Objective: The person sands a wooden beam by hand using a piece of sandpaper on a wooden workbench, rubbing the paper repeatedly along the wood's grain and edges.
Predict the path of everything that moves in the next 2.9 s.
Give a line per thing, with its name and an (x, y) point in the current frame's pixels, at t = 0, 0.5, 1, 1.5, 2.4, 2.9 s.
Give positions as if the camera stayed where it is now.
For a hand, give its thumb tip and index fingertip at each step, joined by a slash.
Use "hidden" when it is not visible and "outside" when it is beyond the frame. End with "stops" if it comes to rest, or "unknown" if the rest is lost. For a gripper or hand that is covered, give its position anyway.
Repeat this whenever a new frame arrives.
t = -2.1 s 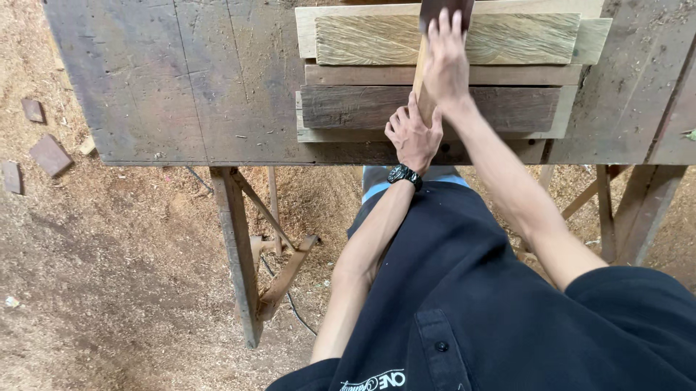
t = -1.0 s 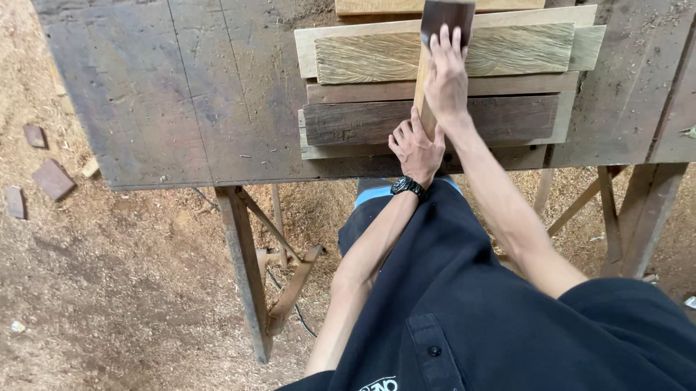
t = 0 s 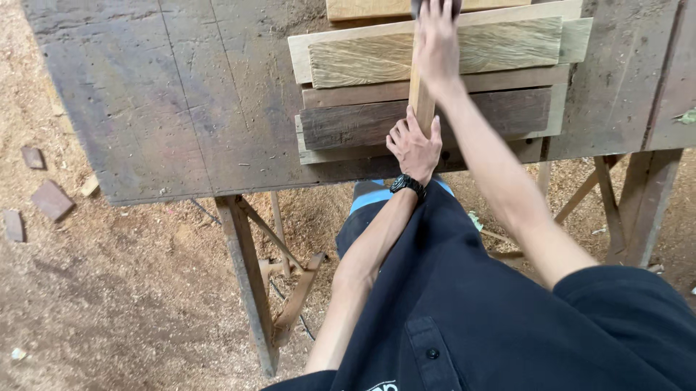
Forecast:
light wooden beam with tenon ends: (421, 74) (422, 72) (417, 76) (427, 61) (427, 64) (429, 57)
dark brown sandpaper piece: (436, 7) (453, 6) (438, 17) (435, 54) outside (439, 47)
right hand: (421, 24)/(419, 10) (427, 14)/(425, 5) (423, 41)/(425, 25) (420, 82)/(422, 66) outside (423, 79)/(428, 56)

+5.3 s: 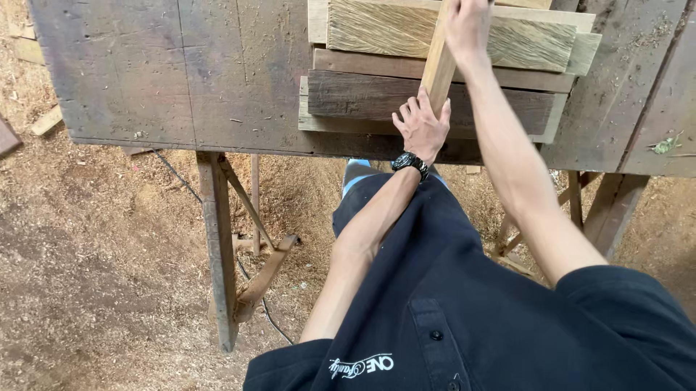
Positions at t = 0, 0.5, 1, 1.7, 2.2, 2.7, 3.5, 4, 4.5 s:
light wooden beam with tenon ends: (440, 60) (439, 60) (446, 48) (437, 55) (452, 42) (453, 54) (450, 82) (440, 99) (485, 81)
dark brown sandpaper piece: hidden (474, 4) (453, 69) (454, 46) (457, 58) (512, 76) (609, 107) hidden hidden
left hand: (448, 103)/(421, 86) (449, 104)/(422, 87) (439, 107)/(423, 79) (444, 112)/(424, 83) (446, 110)/(426, 82) (448, 105)/(427, 84) (393, 109)/(404, 82) (401, 84)/(424, 74) (476, 57)/(501, 27)
right hand: outside (451, 20)/(457, 2) (437, 98)/(441, 81) (438, 74)/(443, 56) (443, 85)/(444, 69) unknown

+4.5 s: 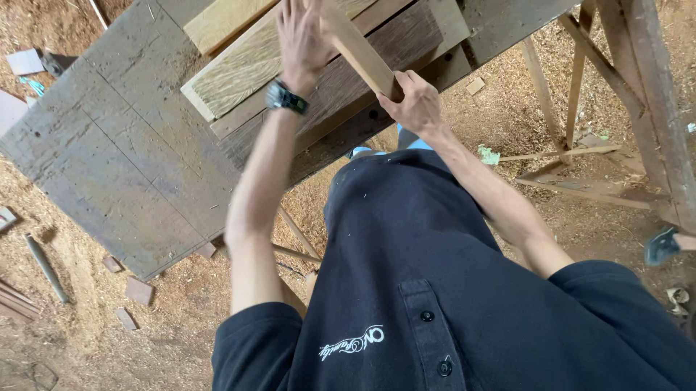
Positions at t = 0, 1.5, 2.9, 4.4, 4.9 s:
light wooden beam with tenon ends: (346, 38) (334, 44) (334, 70) (335, 67) (331, 57)
dark brown sandpaper piece: hidden outside (300, 26) (284, 9) (318, 64)
left hand: (328, 25)/outside (354, 72)/(316, 51) (353, 110)/(323, 86) (356, 111)/(330, 88) (356, 112)/(333, 86)
right hand: (380, 96)/(395, 79) outside (294, 58)/(284, 39) (278, 44)/(271, 24) (314, 91)/(307, 75)

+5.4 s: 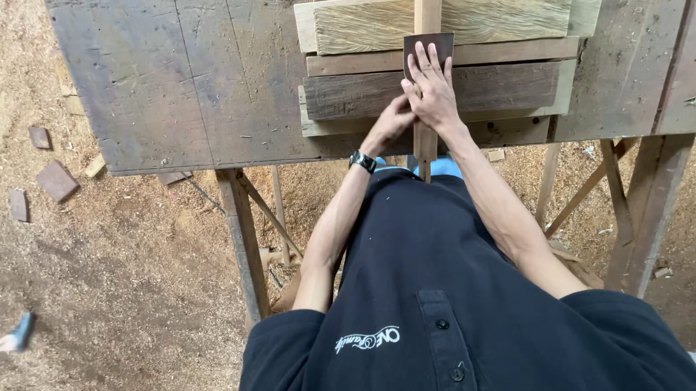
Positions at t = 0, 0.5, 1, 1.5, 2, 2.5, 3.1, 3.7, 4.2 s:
dark brown sandpaper piece: (428, 55) (428, 56) (425, 48) (421, 101) (421, 36) (415, 1) (426, 107) (425, 109) (416, 55)
left hand: (419, 110)/(417, 91) (413, 58)/(404, 57) (409, 32)/(405, 50) (407, 84)/(410, 90) (405, 19)/(406, 31) outside (413, 91)/(412, 101) (413, 91)/(412, 99) (402, 38)/(405, 49)
right hand: (410, 78)/(410, 56) (437, 58)/(464, 47) (441, 30)/(448, 48) (435, 80)/(440, 94) (435, 10)/(439, 30) outside (442, 87)/(444, 98) (439, 87)/(444, 101) (431, 32)/(435, 48)

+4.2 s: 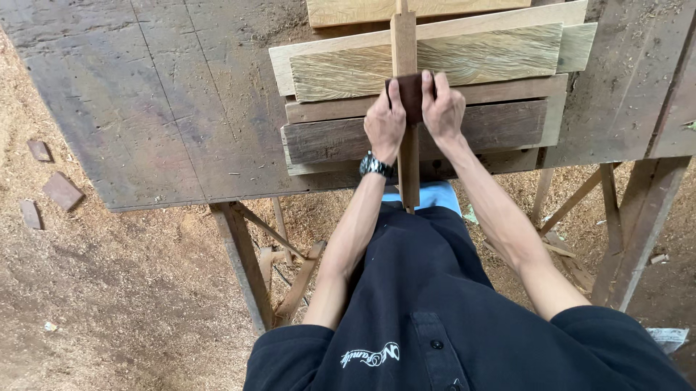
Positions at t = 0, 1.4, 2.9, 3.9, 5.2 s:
dark brown sandpaper piece: (410, 98) (415, 140) (415, 137) (415, 113) (410, 34)
left hand: (393, 85)/(399, 88) (408, 129)/(407, 123) (397, 121)/(403, 125) (396, 98)/(401, 104) (388, 22)/(398, 40)
right hand: (426, 75)/(431, 88) (430, 117)/(436, 128) (437, 111)/(427, 120) (438, 89)/(431, 92) (435, 9)/(428, 31)

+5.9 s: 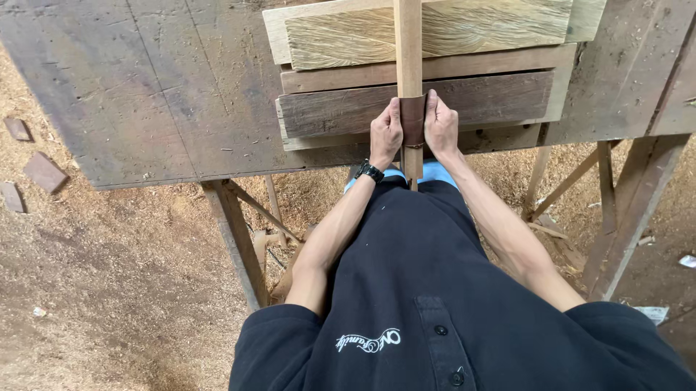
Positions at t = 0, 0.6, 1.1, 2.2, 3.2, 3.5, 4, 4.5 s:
dark brown sandpaper piece: (412, 121) (412, 69) outside (418, 118) (411, 15) (407, 88) (410, 20) (410, 10)
left hand: (396, 102)/(404, 103) (389, 57)/(387, 45) outside/(384, 0) (415, 109)/(397, 106) outside/(382, 8) (397, 69)/(383, 79) (397, 3)/(387, 11) outside
right hand: (431, 93)/(423, 106) (432, 37)/(426, 60) outside (423, 105)/(436, 108) (410, 5)/(432, 3) (404, 70)/(427, 69) outside/(430, 1) outside

